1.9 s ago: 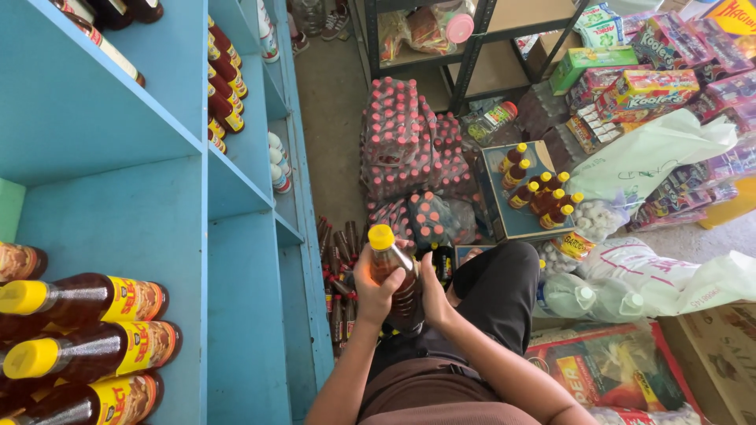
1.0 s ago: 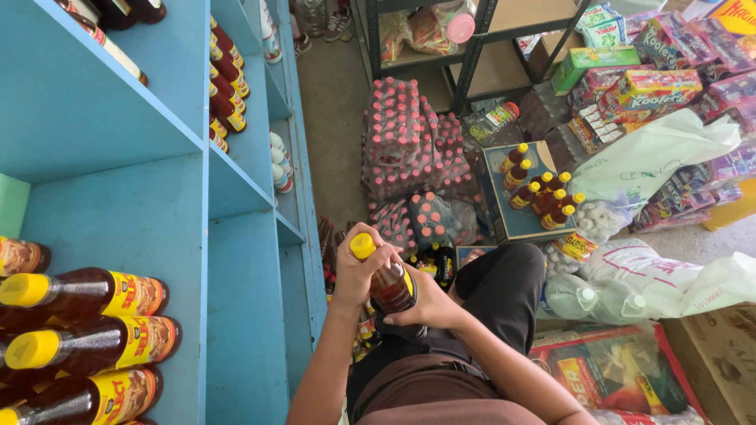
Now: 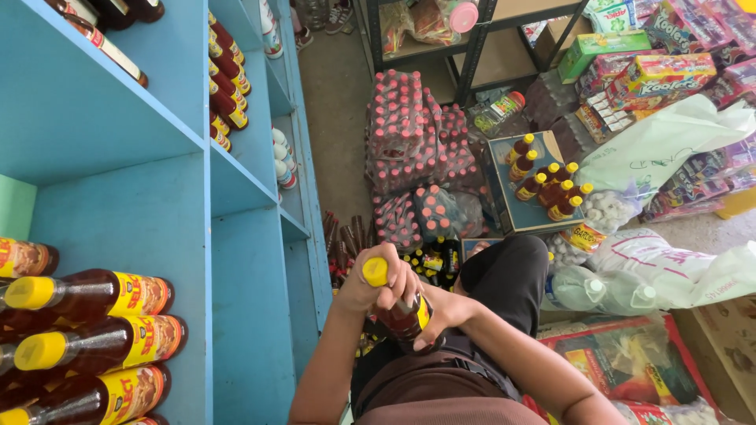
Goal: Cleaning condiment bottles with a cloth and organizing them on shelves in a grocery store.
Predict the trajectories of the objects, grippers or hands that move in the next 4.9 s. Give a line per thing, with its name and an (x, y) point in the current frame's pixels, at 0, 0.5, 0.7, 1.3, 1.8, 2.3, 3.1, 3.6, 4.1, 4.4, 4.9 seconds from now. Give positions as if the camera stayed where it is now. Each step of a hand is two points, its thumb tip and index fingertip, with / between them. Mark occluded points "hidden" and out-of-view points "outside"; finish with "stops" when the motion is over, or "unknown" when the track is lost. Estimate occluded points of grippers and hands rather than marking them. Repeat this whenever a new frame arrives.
yellow-capped brown sauce bottle: (403, 311) (393, 288) (394, 299) (391, 284) (398, 294) (396, 289) (405, 290) (402, 287) (400, 301) (395, 293) (403, 302)
left hand: (388, 302)/(388, 279) (399, 253)/(381, 254) (398, 280)/(382, 272) (380, 244)/(364, 248) (389, 251)/(373, 255) (404, 273)/(382, 275) (420, 264)/(413, 261) (400, 248)/(401, 239) (390, 260)/(395, 251) (368, 249)/(361, 231) (399, 276)/(399, 270)
right hand: (413, 350)/(393, 306) (385, 324)/(391, 269) (409, 345)/(389, 304) (387, 320)/(392, 265) (408, 334)/(396, 298) (390, 324)/(392, 276) (392, 321)/(396, 282) (384, 318)/(393, 269) (401, 337)/(390, 300) (397, 324)/(406, 271) (405, 336)/(398, 285)

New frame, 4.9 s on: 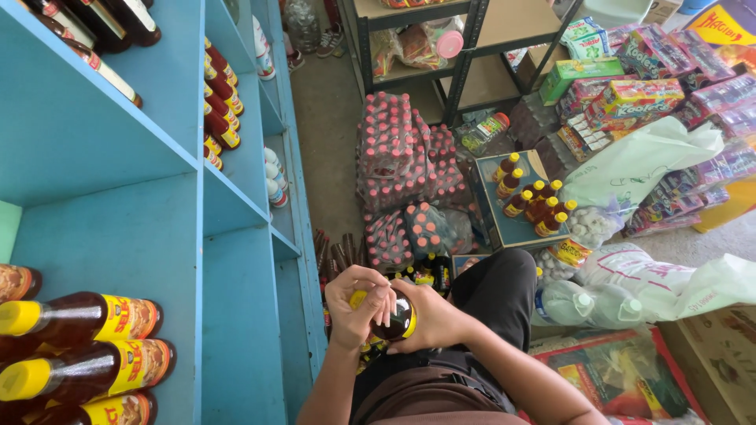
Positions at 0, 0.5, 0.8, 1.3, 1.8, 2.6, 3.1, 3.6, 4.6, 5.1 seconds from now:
yellow-capped brown sauce bottle: (391, 315) (385, 311) (393, 334) (391, 339) (403, 306) (414, 307) (413, 301) (402, 309) (380, 327) (377, 331)
dark gray cloth: hidden (378, 350) (391, 344) (408, 336) (422, 329) (414, 286) (410, 264) (424, 269) hidden hidden
left hand: (385, 289)/(385, 283) (353, 284)/(346, 268) (364, 323)/(364, 309) (353, 347)/(356, 332) (396, 330)/(397, 327) (440, 347)/(442, 343) (435, 326)/(444, 320) (371, 295)/(373, 279) (340, 290)/(343, 276) (339, 288)/(343, 278)
right hand: (395, 349)/(385, 299) (391, 347)/(391, 287) (399, 365)/(384, 306) (426, 371)/(389, 332) (422, 266)/(405, 272) (422, 264)/(414, 272) (421, 264)/(415, 271) (413, 292)/(414, 284) (414, 371)/(387, 332) (401, 373)/(373, 318)

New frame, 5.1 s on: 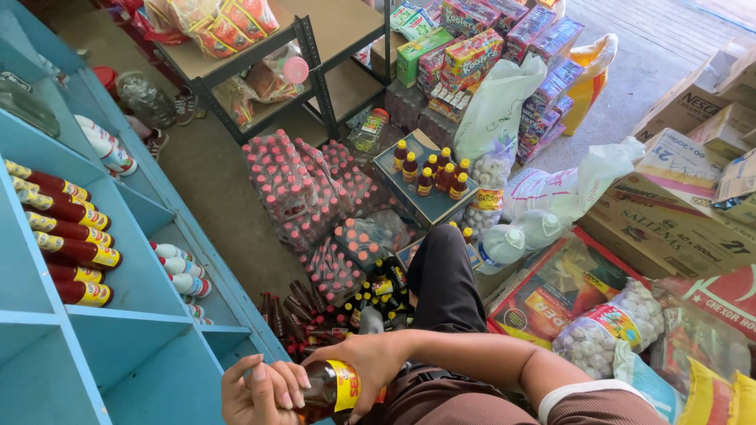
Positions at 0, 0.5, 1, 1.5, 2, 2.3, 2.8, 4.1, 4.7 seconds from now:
yellow-capped brown sauce bottle: (319, 391) (317, 378) (331, 379) (327, 385) (318, 378) (327, 386) (341, 395) (318, 330) (302, 340)
dark gray cloth: hidden (307, 360) hidden hidden hidden hidden hidden (336, 312) (349, 319)
left hand: (261, 372)/(259, 361) (269, 369)/(234, 360) (289, 348)/(300, 336) (281, 360)/(296, 338) (255, 353)/(262, 339) (272, 377)/(292, 365) (284, 418)/(297, 417) (318, 327)/(306, 317) (275, 341)/(303, 321)
right hand: (358, 419)/(316, 376) (332, 400)/(291, 343) (344, 410)/(327, 377) (337, 414)/(316, 379) (325, 403)/(309, 346) (345, 419)/(316, 373) (382, 403)/(337, 407) (340, 304)/(327, 305) (350, 340)/(344, 336)

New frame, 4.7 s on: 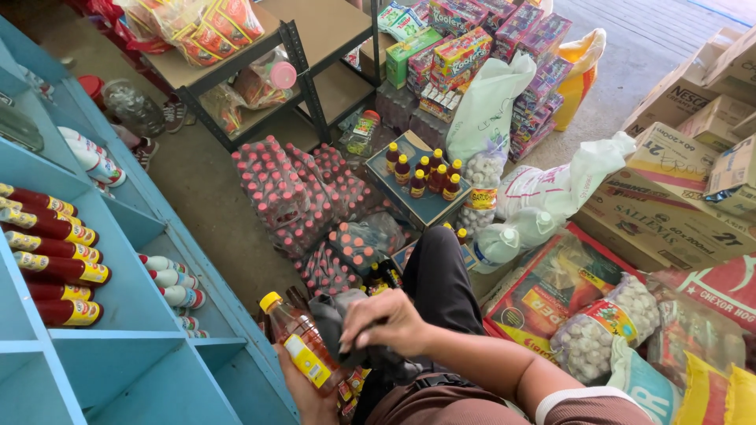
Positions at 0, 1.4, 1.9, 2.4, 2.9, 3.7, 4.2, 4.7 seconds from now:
yellow-capped brown sauce bottle: (302, 346) (332, 336) (356, 337) (374, 350) (365, 358) (368, 354) (344, 321) (343, 320)
dark gray cloth: (346, 325) (328, 311) (383, 328) (396, 333) (398, 340) (396, 338) (370, 309) (353, 305)
left hand: (276, 347)/(303, 326) (324, 326)/(307, 312) (380, 346)/(339, 329) (381, 375)/(392, 344) (347, 377)/(391, 365) (342, 365)/(391, 361) (343, 320)/(351, 311) (328, 323)/(348, 312)
right hand: (348, 345)/(341, 341) (318, 314)/(312, 269) (324, 298)/(329, 287) (341, 303)/(341, 292) (352, 290)/(347, 282) (345, 280)/(339, 274) (343, 285)/(331, 265) (336, 272)/(324, 255)

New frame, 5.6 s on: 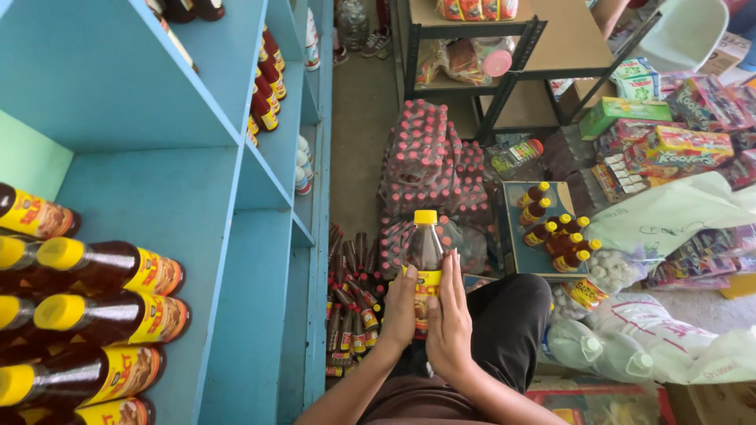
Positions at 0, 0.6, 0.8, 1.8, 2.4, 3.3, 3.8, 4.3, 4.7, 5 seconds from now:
yellow-capped brown sauce bottle: (424, 269) (443, 306) (446, 306) (425, 254) (390, 257) (417, 267) (432, 290) (434, 296) (420, 271) (434, 288)
dark gray cloth: (444, 262) (414, 283) (412, 282) (439, 274) (402, 267) (425, 298) (439, 277) (449, 285) (428, 314) (445, 312)
left hand: (412, 273)/(430, 282) (418, 279)/(468, 317) (424, 296)/(469, 313) (382, 279)/(405, 248) (384, 273)/(402, 273) (404, 277)/(406, 267) (413, 289)/(420, 278) (415, 295)/(427, 288) (405, 281)/(414, 269) (415, 288)/(421, 279)
right hand: (435, 293)/(451, 255) (451, 246)/(449, 235) (458, 244)/(455, 229) (376, 264)/(370, 237) (405, 275)/(397, 252) (409, 269)/(437, 230) (431, 258)/(442, 227) (442, 252)/(441, 226) (418, 277)/(434, 242) (431, 265)/(449, 230)

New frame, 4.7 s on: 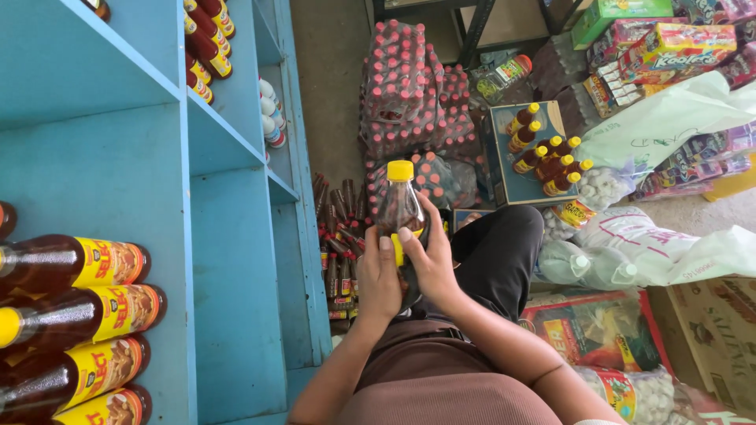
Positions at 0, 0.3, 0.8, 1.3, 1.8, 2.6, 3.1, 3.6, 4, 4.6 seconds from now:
yellow-capped brown sauce bottle: (400, 227) (417, 242) (415, 236) (383, 221) (400, 243) (388, 229) (403, 248) (410, 239) (421, 213) (427, 256)
dark gray cloth: (412, 269) (430, 266) (425, 248) (397, 266) (414, 252) (391, 281) (417, 251) (427, 259) (417, 267) (455, 252)
left hand: (384, 240)/(395, 225) (396, 246)/(404, 234) (403, 240)/(405, 231) (371, 223)/(377, 210) (393, 235)/(381, 227) (378, 235)/(378, 218) (393, 244)/(394, 233) (397, 240)/(399, 226) (412, 211)/(396, 199) (398, 240)/(438, 263)
right hand: (399, 232)/(415, 193) (411, 219)/(430, 179) (420, 203)/(430, 181) (382, 251)/(404, 198) (404, 216)/(418, 170) (386, 245)/(402, 195) (415, 204)/(430, 158) (419, 204)/(433, 160) (412, 231)/(444, 186) (435, 189)/(434, 162)

